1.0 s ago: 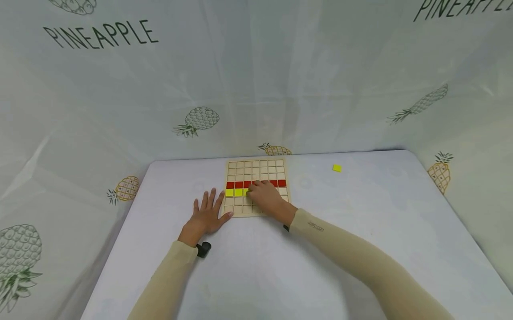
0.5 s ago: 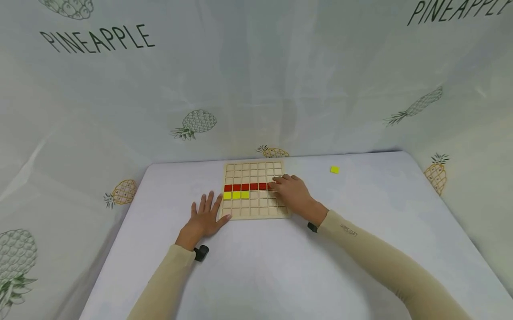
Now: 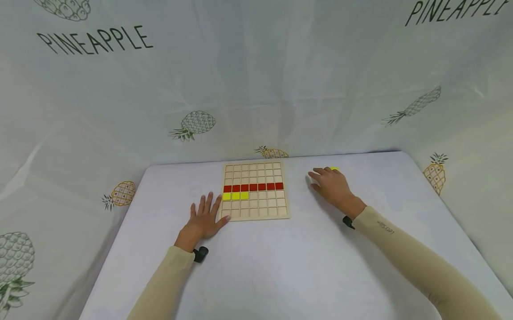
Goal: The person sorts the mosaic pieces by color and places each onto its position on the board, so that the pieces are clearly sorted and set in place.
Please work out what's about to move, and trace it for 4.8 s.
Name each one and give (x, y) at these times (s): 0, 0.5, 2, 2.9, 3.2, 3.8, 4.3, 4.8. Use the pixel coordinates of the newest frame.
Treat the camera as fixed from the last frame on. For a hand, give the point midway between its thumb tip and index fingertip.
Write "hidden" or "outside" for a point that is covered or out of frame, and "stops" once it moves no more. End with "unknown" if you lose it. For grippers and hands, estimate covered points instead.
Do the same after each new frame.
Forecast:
yellow square mosaic tile: (333, 169) hidden (294, 180) (260, 191) (254, 193) stops
right hand: (313, 180) (331, 174) (299, 183) (266, 195) (258, 196) (252, 198) (258, 202) (275, 198)

